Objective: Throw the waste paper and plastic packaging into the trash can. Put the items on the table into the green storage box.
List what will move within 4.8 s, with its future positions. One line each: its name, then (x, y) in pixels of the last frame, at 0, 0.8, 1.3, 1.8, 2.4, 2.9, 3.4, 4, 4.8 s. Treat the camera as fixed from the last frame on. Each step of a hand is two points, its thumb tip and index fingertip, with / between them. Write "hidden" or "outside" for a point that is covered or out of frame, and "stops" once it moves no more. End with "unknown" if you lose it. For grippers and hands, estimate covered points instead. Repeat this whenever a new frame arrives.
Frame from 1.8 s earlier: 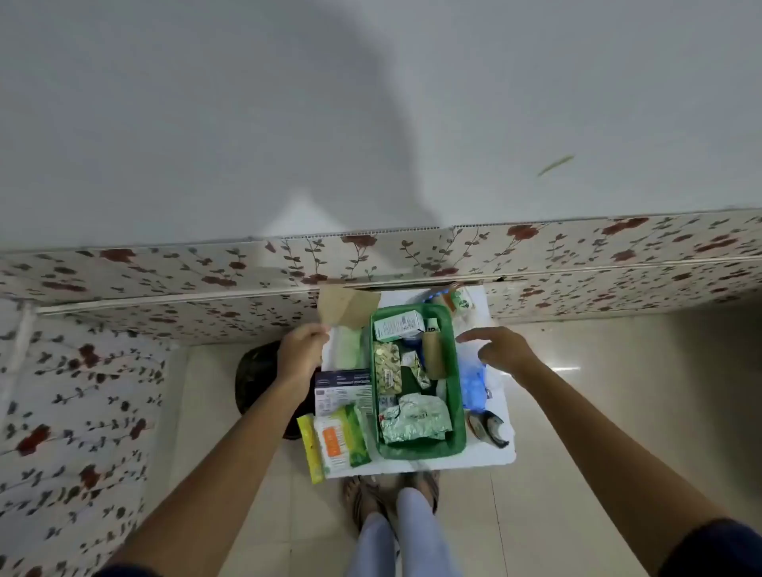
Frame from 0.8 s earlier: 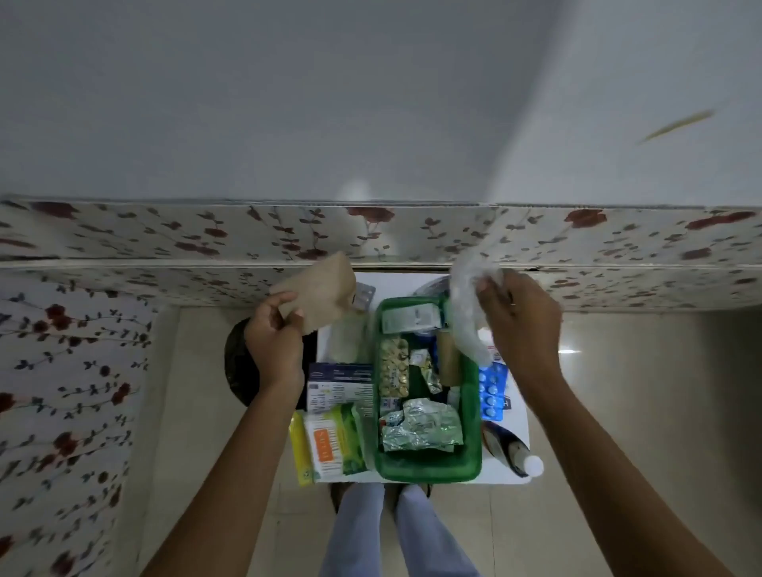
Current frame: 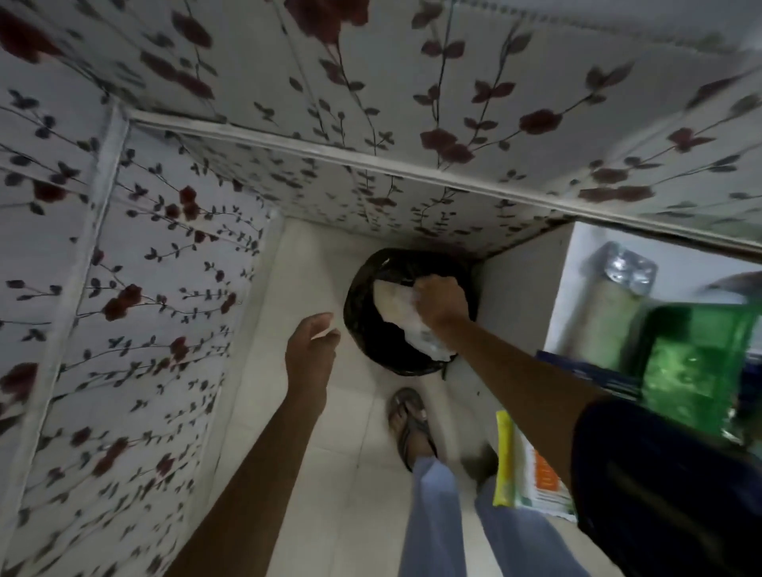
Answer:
brown paper piece: (391, 300) (418, 324) (418, 324) (418, 324) hidden hidden hidden hidden hidden
clear plastic wrapper: (421, 331) (401, 325) (401, 325) (401, 325) hidden hidden hidden hidden hidden
yellow-green cotton swab pack: (536, 470) (536, 470) (551, 460) (555, 474) (487, 467) (698, 484) outside outside outside
navy and white packet: (589, 374) (589, 374) (589, 374) (593, 424) (717, 471) outside outside hidden hidden
left hand: (334, 332)/(334, 314) (509, 411)/(489, 383) (563, 451)/(530, 428) (542, 467)/(525, 435) (454, 454)/(467, 435) (629, 439)/(654, 416) (719, 466)/(735, 420) outside (760, 463)/(758, 410)
right hand: (429, 295)/(422, 302) (664, 357)/(665, 340) (760, 440)/(738, 418) (565, 371)/(548, 349) (643, 360)/(626, 357) outside outside outside outside

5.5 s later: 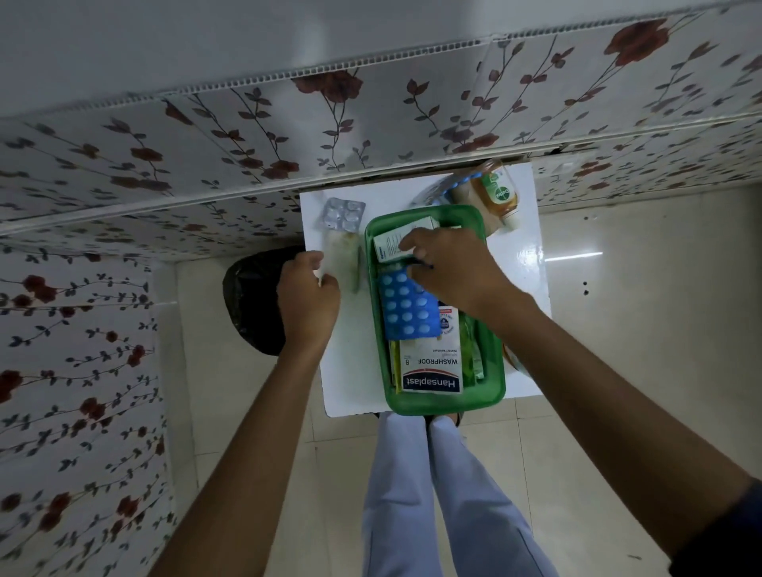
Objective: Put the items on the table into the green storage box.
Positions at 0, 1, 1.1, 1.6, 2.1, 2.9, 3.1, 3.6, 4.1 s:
blue pill blister pack: (410, 305) (430, 277) stops
blue pill blister pack: (458, 183) (458, 183) (458, 183) (458, 183) (451, 146) (445, 333) (433, 327) (461, 357) (509, 373)
dark Dettol bottle: hidden (534, 263) (477, 244) (406, 356) stops
white gauze roll: (342, 261) (321, 272) (322, 264) (354, 273) (370, 270) (393, 296) (388, 295) (406, 309) (455, 333)
left hand: (323, 274)/(319, 255) (333, 279)/(326, 275) (330, 272)/(327, 265) (355, 272)/(358, 270) (368, 270)/(372, 263) (387, 297)/(382, 281) (383, 293)/(376, 279) (398, 306)/(396, 294) (441, 305)/(420, 287)
right hand: (416, 263)/(403, 242) (549, 308)/(560, 244) (488, 289)/(501, 236) (462, 272)/(452, 278) (483, 143)/(480, 130) (484, 305)/(480, 292) (418, 347)/(431, 271) (443, 385)/(447, 353) (474, 209)/(498, 175)

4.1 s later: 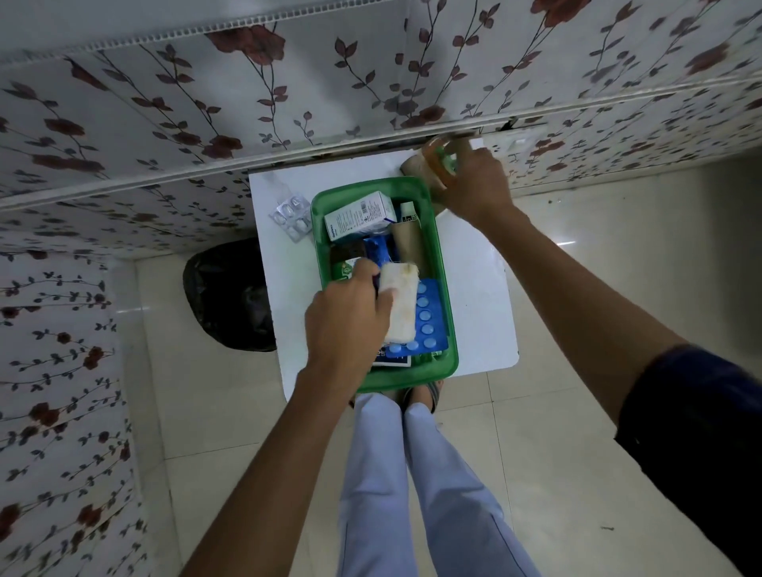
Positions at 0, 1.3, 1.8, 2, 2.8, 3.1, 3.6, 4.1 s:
tan bandage roll: (420, 174) (438, 186) (415, 197) (365, 242) (337, 239) stops
silver pill blister pack: (293, 218) (279, 224) (277, 209) (298, 227) (367, 282) (421, 351) stops
small amber Dettol bottle: (443, 158) (444, 181) (444, 181) (444, 181) (444, 181) (444, 181) (440, 190) (386, 247)
left hand: (389, 279)/(370, 263) (279, 230)/(278, 230) (278, 216)/(277, 218) (295, 234)/(299, 235) (345, 274)/(352, 265) (413, 313)/(408, 292) (336, 249)/(312, 222) (322, 271)/(323, 251)
right hand: (425, 185)/(449, 150) (440, 198)/(435, 193) (416, 207)/(422, 189) (386, 257)/(404, 222) (415, 234)/(392, 222) (460, 233)/(448, 215) (431, 195)/(444, 176) (403, 249)/(388, 224)

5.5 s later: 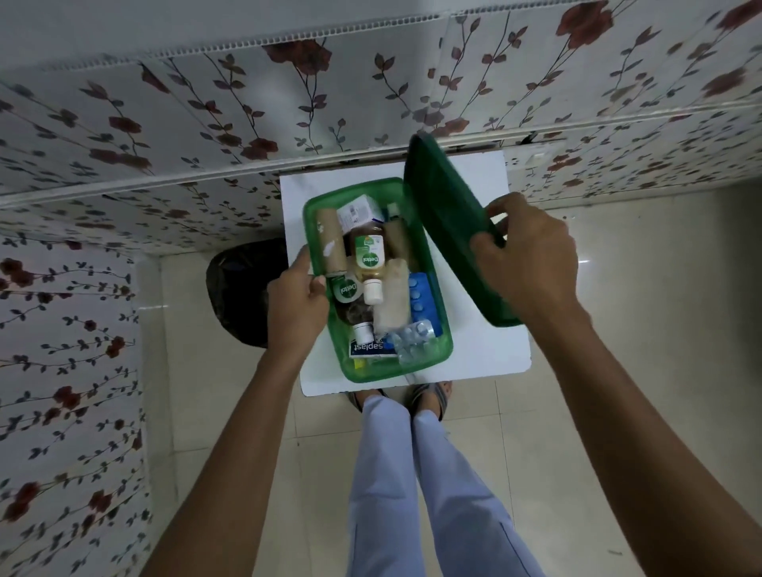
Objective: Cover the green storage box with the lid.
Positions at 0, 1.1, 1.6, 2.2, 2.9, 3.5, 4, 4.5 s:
green lid with yellow label: (458, 226) (404, 267) (401, 268) (421, 276) (411, 267) stops
green storage box: (376, 280) (376, 280) (376, 280) (428, 273) (423, 269) (427, 264) (427, 268) (460, 316)
left hand: (314, 277)/(315, 238) (364, 240)/(361, 227) (364, 244)/(362, 247) (386, 246)/(383, 244) (365, 192)/(363, 199) (375, 256)/(368, 237) (388, 321)/(367, 278) (385, 335)/(370, 309)
right hand: (481, 225)/(492, 201) (401, 267)/(438, 193) (404, 265)/(439, 194) (433, 278)/(472, 212) (433, 167)/(448, 153) (442, 255)/(454, 237) (444, 328)/(460, 286) (460, 328)/(474, 294)

